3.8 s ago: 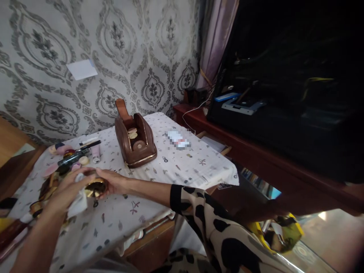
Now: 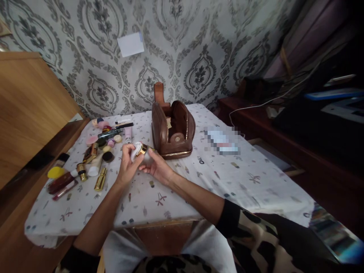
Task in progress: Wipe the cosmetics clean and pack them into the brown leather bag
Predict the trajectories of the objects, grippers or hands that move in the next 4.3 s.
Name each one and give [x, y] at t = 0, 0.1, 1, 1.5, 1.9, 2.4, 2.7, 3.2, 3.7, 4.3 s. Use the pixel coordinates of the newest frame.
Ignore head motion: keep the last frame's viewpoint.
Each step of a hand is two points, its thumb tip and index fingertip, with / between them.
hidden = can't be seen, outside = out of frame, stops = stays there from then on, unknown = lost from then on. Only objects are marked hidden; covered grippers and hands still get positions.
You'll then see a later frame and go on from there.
white wipe: hidden [136, 150] [139, 147] [134, 142] [140, 147] [147, 152] [148, 151] [136, 166] [138, 156] [133, 153]
right hand: [147, 148]/[141, 150] [146, 148]/[140, 152] [148, 148]/[143, 150] [145, 153]/[140, 152] [146, 149]/[141, 152] [142, 159]/[141, 153] [140, 160]/[140, 153] [139, 163]/[147, 152] [142, 160]/[144, 153] [148, 147]/[145, 149]

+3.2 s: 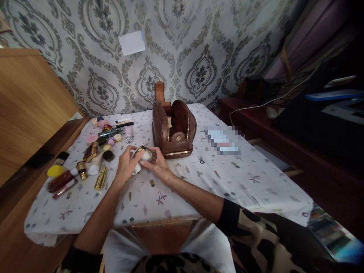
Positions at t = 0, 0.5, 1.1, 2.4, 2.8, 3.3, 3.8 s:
frosted jar with gold lid: [146, 155] [148, 154] [143, 150] [144, 154] [142, 150] stops
white wipe: [136, 165] [139, 155] [134, 152] [136, 155] [132, 153] [131, 154] [138, 159]
left hand: [142, 150]/[138, 150] [145, 154]/[143, 151] [146, 156]/[142, 142] [147, 159]/[144, 144] [144, 157]/[137, 142] [140, 154]/[132, 151] [145, 160]/[144, 154]
right hand: [139, 162]/[148, 151] [143, 159]/[145, 152] [148, 146]/[146, 148] [149, 146]/[146, 152] [148, 148]/[147, 149] [147, 150]/[147, 152] [146, 152]/[150, 155]

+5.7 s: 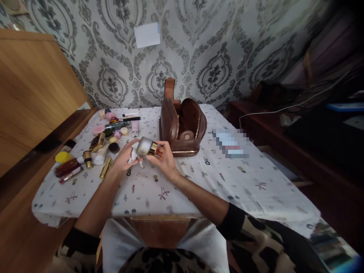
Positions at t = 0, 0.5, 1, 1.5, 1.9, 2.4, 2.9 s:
frosted jar with gold lid: [147, 147] [150, 145] [149, 150] [146, 164] [143, 167] [151, 133] [190, 112]
white wipe: [135, 155] [143, 158] [135, 150] [137, 157] [133, 165] [132, 127] [177, 115]
left hand: [142, 144]/[144, 144] [153, 155]/[147, 140] [140, 150]/[142, 147] [147, 162]/[147, 158] [139, 171]/[145, 160] [148, 136]/[145, 124] [193, 117]/[186, 110]
right hand: [146, 157]/[156, 145] [153, 148]/[156, 146] [153, 147]/[152, 147] [139, 172]/[142, 154] [139, 182]/[139, 150] [141, 181]/[142, 149] [142, 179]/[140, 161]

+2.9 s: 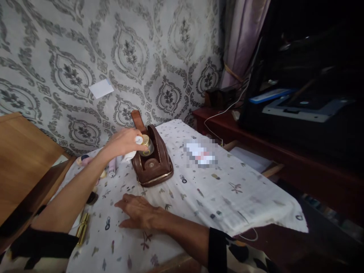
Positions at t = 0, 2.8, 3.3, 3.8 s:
frosted jar with gold lid: [144, 143] [148, 151] stops
white wipe: [134, 149] [142, 155] [143, 155] [144, 154]
left hand: [147, 147]/[142, 142] [146, 157]/[150, 148] unknown
right hand: [117, 229]/[114, 207] [122, 224]/[120, 213] stops

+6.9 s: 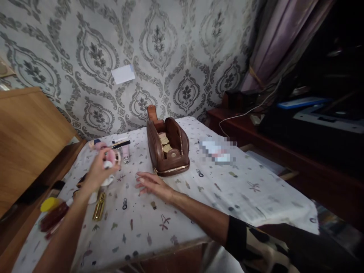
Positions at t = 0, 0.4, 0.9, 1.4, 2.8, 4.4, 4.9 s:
white wipe: [107, 171] [127, 188] [145, 187] [135, 185] hidden [126, 181] [130, 176]
round pink compact: [110, 157] [141, 175] [147, 179] [140, 183] [139, 180] [135, 182] [141, 176]
left hand: [118, 165]/[113, 151] [138, 184]/[142, 166] [149, 171]/[152, 167] [135, 165]/[138, 169] unknown
right hand: [138, 180]/[135, 176] [144, 168]/[138, 176] [146, 166]/[144, 179] [137, 184]/[134, 184] [141, 173]/[143, 181] [139, 184]/[142, 179] [144, 168]/[143, 176]

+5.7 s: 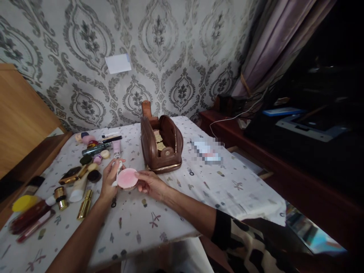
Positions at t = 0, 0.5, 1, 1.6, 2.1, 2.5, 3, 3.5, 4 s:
white wipe: [117, 176] [117, 182] [119, 167] [119, 169] [121, 172] [122, 169] [118, 173] [123, 171] [126, 175]
left hand: [120, 160]/[125, 162] [122, 162]/[125, 164] [113, 159]/[125, 157] [121, 164]/[125, 161] [121, 163]/[125, 159] [128, 163]/[131, 162] [120, 162]/[122, 167] [124, 162]/[129, 159] [130, 168]/[135, 166]
right hand: [132, 172]/[132, 177] [130, 181]/[132, 177] [132, 174]/[133, 176] [132, 175]/[133, 171] [134, 170]/[134, 172] [132, 177]/[134, 173] [133, 173]/[135, 174] [132, 173]/[134, 170] [125, 192]/[132, 172]

